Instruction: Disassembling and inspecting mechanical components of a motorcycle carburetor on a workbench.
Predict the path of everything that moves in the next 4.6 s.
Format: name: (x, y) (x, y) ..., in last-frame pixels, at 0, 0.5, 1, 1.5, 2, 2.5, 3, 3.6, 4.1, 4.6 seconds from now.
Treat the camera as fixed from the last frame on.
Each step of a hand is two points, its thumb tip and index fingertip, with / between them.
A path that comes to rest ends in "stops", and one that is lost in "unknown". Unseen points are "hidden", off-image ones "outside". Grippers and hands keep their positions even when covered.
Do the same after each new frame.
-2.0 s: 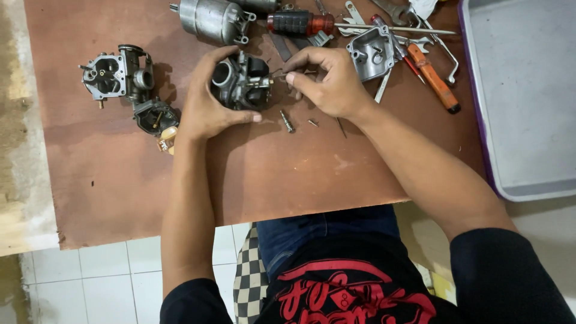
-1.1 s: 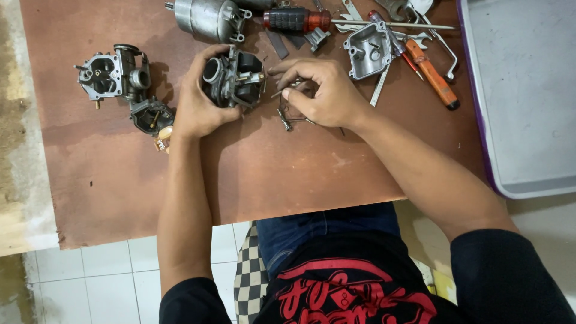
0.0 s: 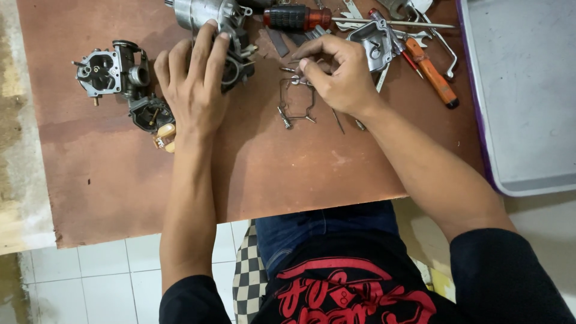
carburetor body with black floats: (231, 61) (214, 56) (215, 51) (238, 54) (244, 64) (230, 60) (248, 74) stops
small thin metal pin: (295, 61) (300, 56) (299, 57) (301, 56) (298, 60) (289, 69) (272, 85) (268, 89) stops
left hand: (217, 46)/(222, 32) (242, 53)/(194, 30) (240, 58)/(189, 26) (251, 51)/(225, 31) (247, 51)/(237, 41) (243, 91)/(213, 26) (256, 103)/(240, 41) (257, 107)/(247, 45) stops
right hand: (303, 64)/(297, 60) (310, 57)/(304, 52) (309, 59)/(305, 55) (311, 58)/(307, 54) (307, 64)/(302, 60) (301, 70)/(299, 64) (283, 86)/(279, 80) (278, 90)/(273, 86) (276, 86)/(278, 86) (276, 88)/(281, 86)

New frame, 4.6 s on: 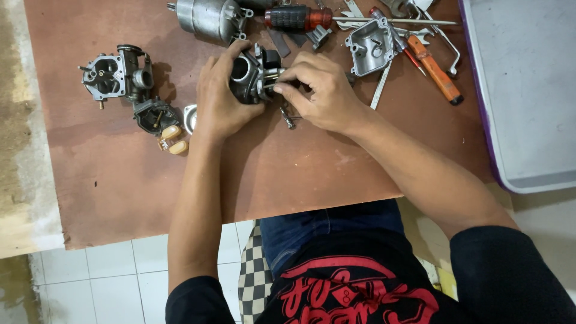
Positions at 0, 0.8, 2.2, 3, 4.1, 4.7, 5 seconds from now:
small thin metal pin: (269, 86) (293, 67) (290, 69) (288, 69) (274, 91) stops
right hand: (278, 88)/(283, 85) (304, 66)/(304, 61) (299, 69)/(298, 68) (295, 70)/(298, 72) (282, 95)/(284, 89) stops

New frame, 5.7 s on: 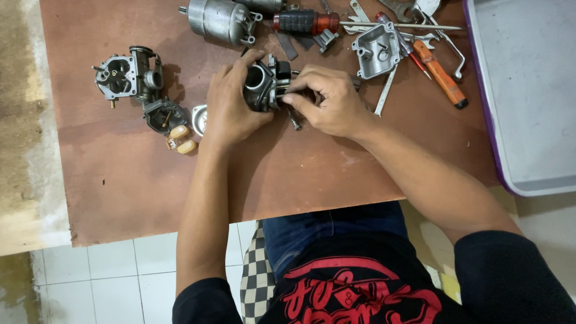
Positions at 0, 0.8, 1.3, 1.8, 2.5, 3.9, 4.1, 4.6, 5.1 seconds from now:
carburetor body with black floats: (267, 84) (268, 85) (268, 85) (268, 85) (268, 84) (236, 73) (237, 72) (238, 70) (234, 68)
small thin metal pin: (280, 95) (280, 97) (282, 98) (281, 97) (280, 96) (247, 81) (247, 79) (258, 76) (260, 129)
left hand: (269, 114)/(262, 54) (269, 115)/(262, 54) (268, 116)/(262, 55) (269, 115)/(262, 54) (268, 114)/(259, 53) (237, 103)/(217, 45) (237, 101)/(217, 44) (238, 100)/(218, 43) (237, 98)/(215, 39)
right hand: (286, 98)/(289, 95) (288, 101)/(290, 96) (290, 100)/(290, 99) (288, 98)/(291, 96) (287, 99)/(290, 98) (256, 81)/(251, 78) (256, 80)/(254, 79) (270, 75)/(271, 74) (266, 127)/(265, 121)

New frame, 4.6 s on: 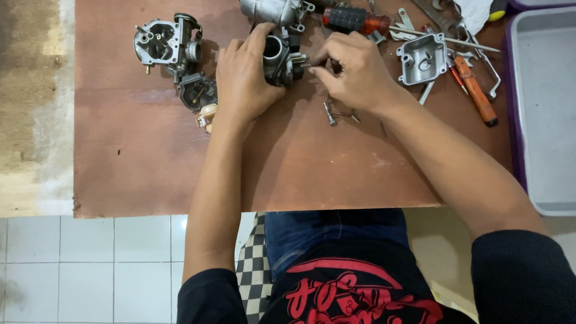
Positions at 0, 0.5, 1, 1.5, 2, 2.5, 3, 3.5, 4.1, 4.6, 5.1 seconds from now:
carburetor body with black floats: (282, 58) (279, 55) (281, 54) (281, 54) (281, 54) (277, 51) stops
small thin metal pin: (305, 66) (293, 120) hidden hidden hidden hidden hidden hidden hidden hidden hidden
thin black rubber gasket: (340, 108) (340, 108) (340, 108) (340, 108) (340, 108) (340, 108) (340, 108) (340, 108) (340, 108) (355, 95) (351, 83)
left hand: (273, 88)/(271, 27) (273, 86)/(269, 22) (276, 85)/(270, 21) (275, 87)/(270, 23) (275, 86)/(267, 21) (273, 85)/(265, 20) stops
right hand: (316, 67)/(320, 65) (299, 118)/(299, 113) (299, 117)/(296, 109) (351, 61)/(345, 56) (338, 78)/(335, 74) (425, 35)/(421, 16) (451, 92)/(449, 16) (441, 76)/(447, 18) (366, 108)/(361, 98) (370, 99)/(364, 92) (360, 80)/(360, 81)

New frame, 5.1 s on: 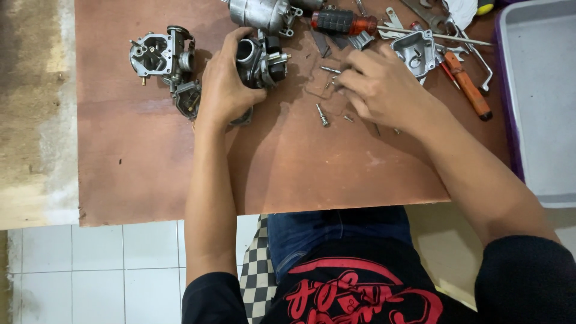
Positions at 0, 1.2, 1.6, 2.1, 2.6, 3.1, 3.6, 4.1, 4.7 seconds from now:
carburetor body with black floats: (261, 59) (260, 63) (258, 60) (273, 51) (279, 58) (280, 61) (280, 63) (281, 61) (275, 54)
thin black rubber gasket: (324, 83) (301, 69) hidden hidden hidden hidden hidden hidden hidden
left hand: (259, 96)/(248, 29) (259, 99)/(248, 31) (262, 93)/(246, 30) (282, 85)/(258, 31) (286, 99)/(270, 33) (285, 102)/(272, 36) (283, 102)/(273, 36) (281, 88)/(270, 41) (275, 77)/(271, 44)
right hand: (345, 83)/(345, 84) (303, 72)/(302, 72) (299, 84)/(294, 54) (290, 92)/(304, 25) (300, 94)/(310, 39) (302, 92)/(312, 62) (304, 93)/(311, 53) (328, 64)/(321, 35) (353, 61)/(346, 55)

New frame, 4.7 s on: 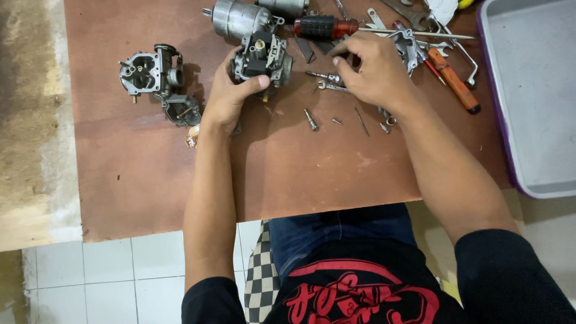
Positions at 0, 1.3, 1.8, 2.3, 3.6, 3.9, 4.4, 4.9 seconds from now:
carburetor body with black floats: (262, 59) (253, 46) (258, 55) (269, 52) (244, 41) (244, 39) (240, 32) (240, 30)
round silver metal cap: (235, 123) (235, 123) (235, 123) hidden (237, 115) (264, 112) stops
small brown-handled screwdriver: (331, 78) (330, 62) (335, 56) (327, 55) (328, 48) stops
left hand: (263, 83)/(257, 49) (260, 69)/(248, 37) (264, 91)/(254, 41) (279, 86)/(263, 31) (254, 62)/(233, 30) (255, 60)/(235, 29) (252, 49)/(228, 27) (252, 48)/(226, 26)
right hand: (341, 61)/(334, 55) (330, 62)/(335, 59) (334, 53)/(339, 51) (323, 59)/(328, 39) (259, 113)/(247, 107) (289, 114)/(276, 107) (313, 109)/(306, 100) (287, 105)/(281, 100)

